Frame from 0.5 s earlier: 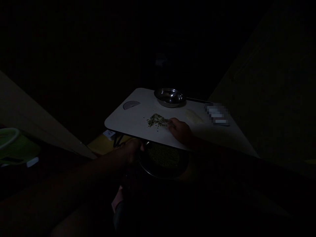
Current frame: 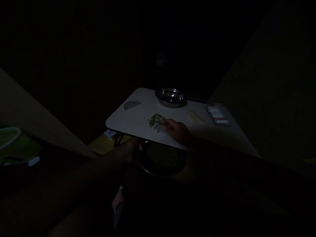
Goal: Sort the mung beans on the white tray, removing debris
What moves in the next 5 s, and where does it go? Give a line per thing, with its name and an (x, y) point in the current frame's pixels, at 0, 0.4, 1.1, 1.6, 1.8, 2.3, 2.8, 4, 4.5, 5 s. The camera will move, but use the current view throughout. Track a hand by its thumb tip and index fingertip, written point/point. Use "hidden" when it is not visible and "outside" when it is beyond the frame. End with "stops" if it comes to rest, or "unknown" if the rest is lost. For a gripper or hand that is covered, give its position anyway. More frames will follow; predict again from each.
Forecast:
clear plastic protractor: (161, 124) (156, 134) (158, 124) (173, 122) (172, 125) (168, 122) (167, 131) (165, 126) (168, 126) (164, 124)
right hand: (166, 128)/(164, 123) (162, 135)/(159, 131) (160, 126)/(159, 121) (177, 124)/(175, 121) (178, 125)/(177, 122) (171, 123)/(170, 119) (173, 133)/(170, 128) (171, 130)/(168, 125) (174, 127)/(172, 123) (169, 128)/(167, 123)

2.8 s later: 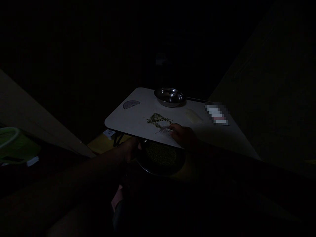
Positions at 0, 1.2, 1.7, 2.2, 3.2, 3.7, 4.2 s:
clear plastic protractor: (166, 130) (164, 126) (167, 125) (163, 123) (161, 126) (162, 129) (164, 125)
right hand: (171, 132)/(169, 128) (169, 129)/(167, 124) (172, 126)/(171, 122) (168, 127)/(166, 123) (166, 129)/(163, 125) (166, 131)/(164, 127) (169, 128)/(167, 124)

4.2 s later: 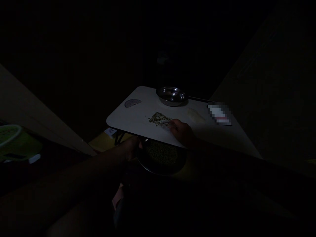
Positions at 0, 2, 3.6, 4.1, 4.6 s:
clear plastic protractor: (165, 124) (172, 121) (172, 123) (171, 123) (167, 122)
right hand: (171, 127)/(169, 123) (177, 122)/(175, 119) (178, 125)/(175, 121) (176, 125)/(174, 122) (173, 123)/(170, 120)

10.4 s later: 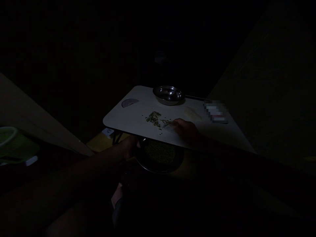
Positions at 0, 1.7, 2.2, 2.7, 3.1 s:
clear plastic protractor: (169, 126) (167, 119) (165, 122) (170, 127) (167, 129)

